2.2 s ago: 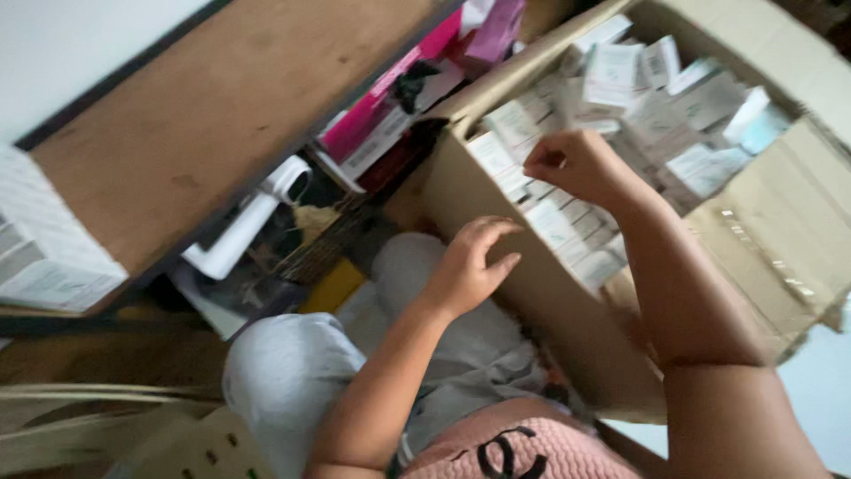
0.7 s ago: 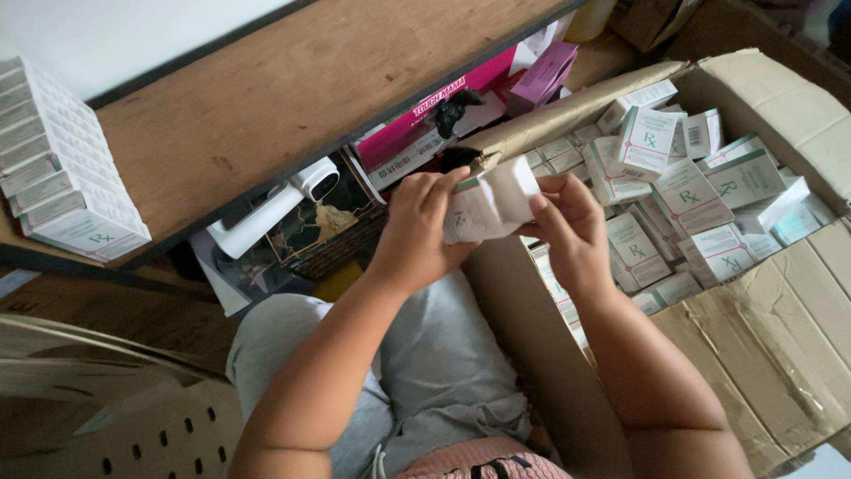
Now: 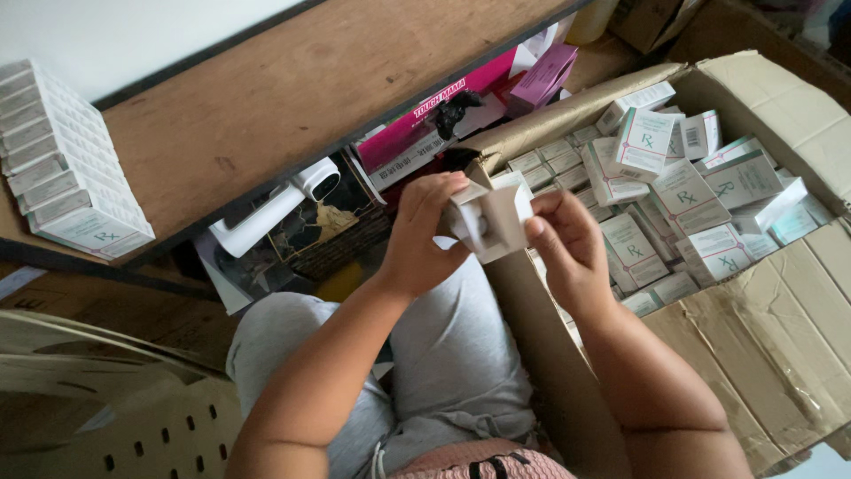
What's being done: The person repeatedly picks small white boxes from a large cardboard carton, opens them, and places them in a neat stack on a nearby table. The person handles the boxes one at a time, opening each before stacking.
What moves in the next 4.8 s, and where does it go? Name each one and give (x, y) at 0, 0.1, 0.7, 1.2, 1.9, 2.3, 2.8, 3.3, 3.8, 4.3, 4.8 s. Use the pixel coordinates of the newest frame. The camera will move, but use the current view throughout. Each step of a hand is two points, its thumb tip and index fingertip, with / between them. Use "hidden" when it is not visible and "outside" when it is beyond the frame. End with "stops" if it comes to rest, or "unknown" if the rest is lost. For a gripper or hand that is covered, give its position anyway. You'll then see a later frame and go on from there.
small white Rx box: (487, 220) (484, 214) (471, 221) (469, 221) (425, 216) (189, 198) (148, 204) (148, 204) (145, 211) (151, 207) (154, 187)
left hand: (478, 236)/(466, 184) (471, 231)/(467, 182) (461, 241)/(462, 197) (459, 240)/(459, 192) (440, 237)/(400, 190) (237, 202)/(128, 210) (221, 241)/(153, 245) (205, 238)/(162, 249) (210, 242)/(172, 253) (195, 252)/(168, 259) (230, 246)/(204, 254)
right hand: (532, 222)/(528, 219) (530, 217)/(532, 206) (516, 224)/(519, 218) (516, 221)/(515, 210) (440, 239)/(439, 210) (216, 201)/(202, 177) (173, 198)/(150, 176) (193, 205)/(176, 160) (174, 221)/(142, 163) (174, 213)/(161, 178) (196, 227)/(172, 167)

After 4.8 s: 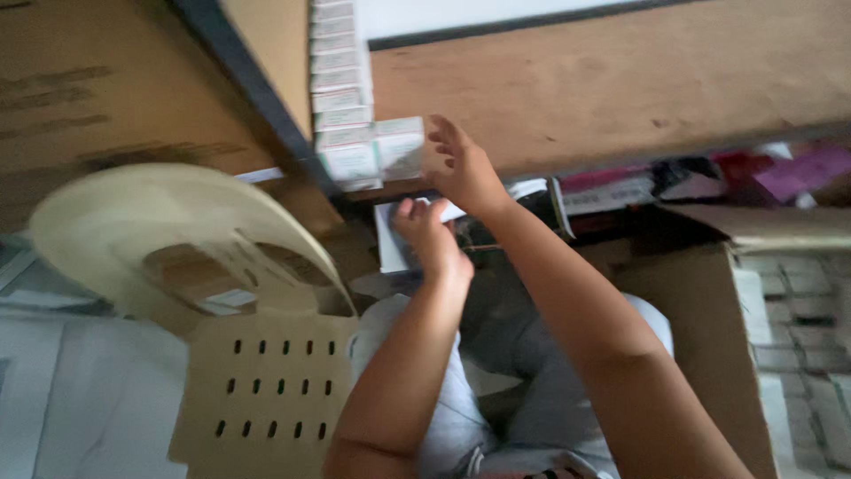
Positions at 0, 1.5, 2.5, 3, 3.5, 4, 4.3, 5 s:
small white Rx box: (753, 306) (718, 268) (713, 277) (700, 250) (706, 257) (710, 258) (709, 252) (702, 259)
left hand: (441, 201)/(411, 198) (718, 293)/(728, 227) (707, 291)/(725, 247) (653, 246)/(706, 214) (667, 258)/(709, 222) (668, 257)/(717, 223) (658, 248)/(701, 212) (652, 256)/(697, 222)
right hand: (428, 175)/(434, 119) (731, 303)/(737, 270) (741, 297)/(732, 282) (736, 285)/(732, 276) (708, 281)/(703, 264) (750, 281)/(753, 277) (763, 270)/(757, 271) (727, 268)/(720, 266)

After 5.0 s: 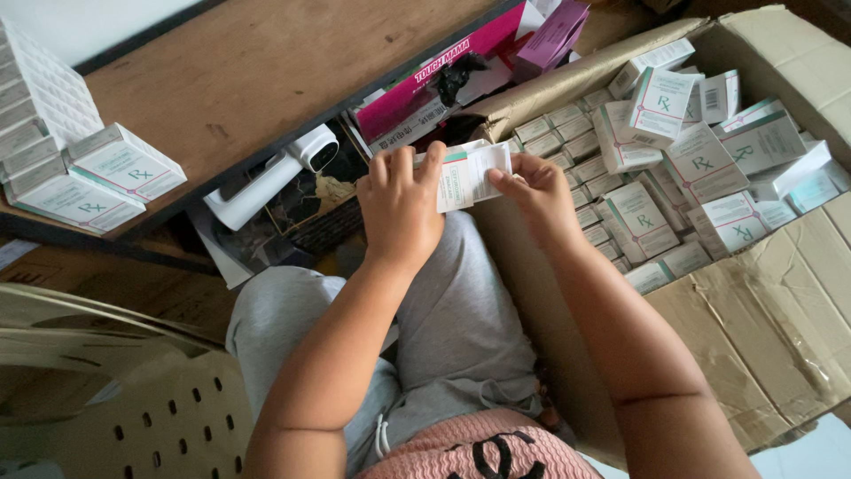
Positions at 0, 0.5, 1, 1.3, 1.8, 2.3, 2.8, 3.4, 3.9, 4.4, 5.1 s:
small white Rx box: (465, 177) (467, 172) (465, 175) (459, 180) (460, 183) (436, 169) (157, 185) (127, 169) (153, 145) stops
small white Rx box: (624, 140) (624, 140) (624, 140) (624, 140) (624, 140) (624, 140) hidden hidden hidden hidden (516, 180)
left hand: (427, 192)/(438, 147) (465, 199)/(442, 144) (479, 188)/(441, 145) (483, 190)/(445, 147) (475, 191)/(443, 151) (448, 196)/(404, 154) (225, 199)/(135, 196) (213, 204)/(152, 204) (232, 205)/(185, 195) (476, 219)/(473, 185) (488, 226)/(493, 155)
right hand: (492, 174)/(490, 174) (489, 181)/(499, 157) (477, 210)/(486, 164) (485, 196)/(488, 180) (481, 198)/(484, 182) (455, 180)/(451, 169) (190, 186)/(154, 147) (159, 199)/(142, 101) (199, 213)/(179, 139) (574, 119)/(606, 82) (539, 184)/(555, 137)

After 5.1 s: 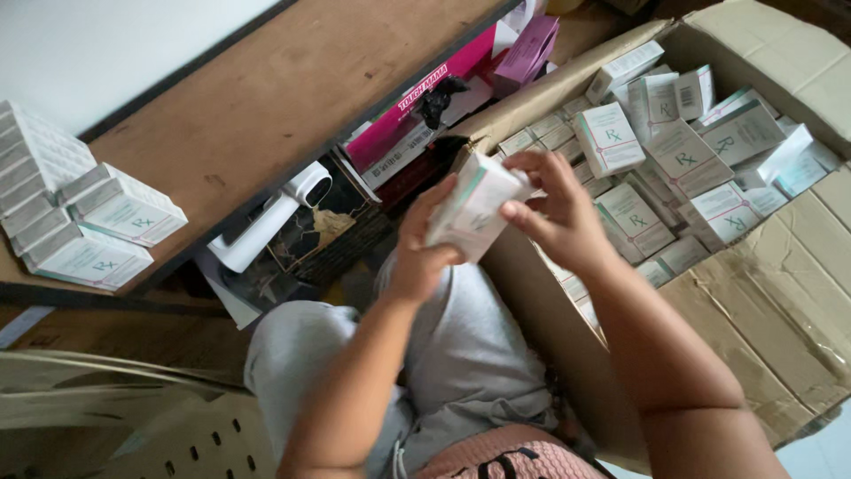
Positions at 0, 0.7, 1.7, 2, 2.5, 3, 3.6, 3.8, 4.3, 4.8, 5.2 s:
small white Rx box: (473, 206) (455, 220) (464, 213) (460, 212) (459, 223) (446, 210) (450, 205) (454, 208) (437, 210) (267, 226) (126, 252)
left hand: (461, 250)/(455, 181) (457, 236)/(450, 184) (477, 254)/(440, 172) (454, 235)/(447, 179) (464, 246)/(445, 188) (434, 232)/(433, 183) (454, 225)/(428, 176) (453, 228)/(435, 180) (456, 226)/(414, 180) (320, 228)/(227, 219) (218, 265)/(133, 269)
right hand: (498, 207)/(508, 159) (490, 225)/(478, 182) (483, 224)/(490, 177) (494, 214)/(488, 179) (518, 215)/(534, 175) (472, 221)/(454, 213) (484, 206)/(485, 181) (492, 199)/(490, 182) (466, 217)/(460, 188) (310, 226)/(296, 208) (159, 240)/(136, 239)

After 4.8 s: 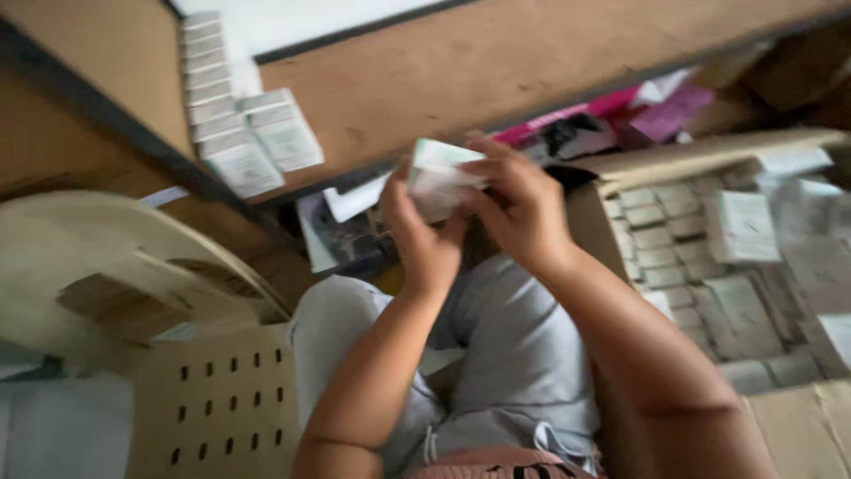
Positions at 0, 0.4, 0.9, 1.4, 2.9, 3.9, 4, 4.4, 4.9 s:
small white Rx box: (266, 102) (266, 102) (266, 102) (277, 89) (260, 21) (260, 21) (260, 21) (260, 21) hidden
small white Rx box: (287, 137) (287, 137) (287, 137) (292, 109) (263, 33) (263, 33) (263, 33) (263, 33) hidden
small white Rx box: (444, 178) (303, 158) (295, 159) (299, 141) (282, 68) stops
small white Rx box: hidden hidden hidden hidden hidden (638, 218) (621, 217) (617, 229) (587, 232)
left hand: (471, 198)/(405, 161) (356, 198)/(292, 174) (336, 204)/(295, 197) (330, 208)/(301, 205) (376, 203)/(354, 188) (623, 280)/(601, 195) (625, 272)/(595, 185) (612, 270)/(597, 192) (553, 238)/(584, 192)
right hand: (473, 193)/(473, 172) (326, 159)/(313, 150) (303, 178)/(324, 100) (300, 166)/(300, 82) (370, 164)/(360, 148) (621, 255)/(682, 202) (609, 255)/(654, 208) (596, 270)/(638, 216) (624, 257)/(635, 214)

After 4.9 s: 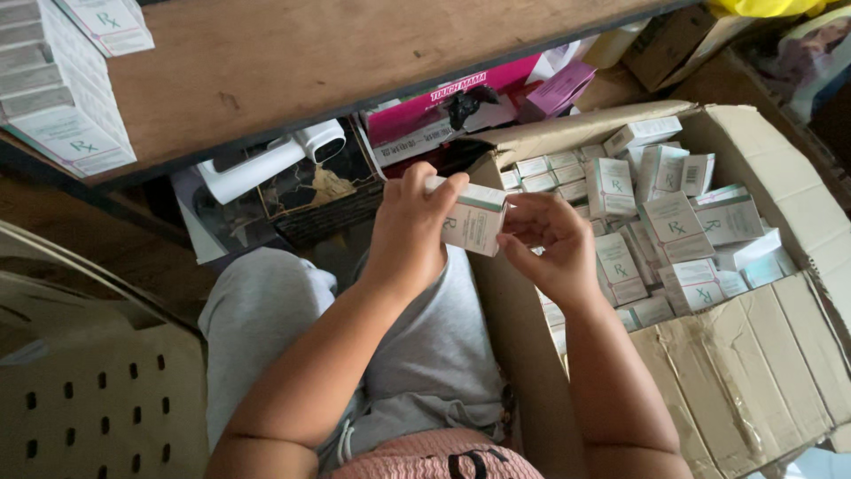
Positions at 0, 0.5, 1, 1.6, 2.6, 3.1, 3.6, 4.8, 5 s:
small white Rx box: (469, 216) (482, 232) (475, 210) (472, 208) (488, 216) (487, 217) (406, 178) (154, 119) (154, 119)
left hand: (438, 223)/(464, 175) (469, 250)/(486, 191) (437, 215)/(469, 171) (441, 227)/(462, 171) (487, 237)/(475, 180) (486, 236)/(476, 182) (434, 204)/(363, 170) (449, 216)/(439, 194) (529, 280)/(539, 246)
right hand: (503, 237)/(510, 197) (529, 239)/(521, 226) (487, 225)/(484, 212) (498, 218)/(490, 207) (533, 221)/(537, 211) (526, 222)/(531, 218) (433, 200)/(442, 182) (442, 220)/(439, 202) (569, 237)/(579, 218)

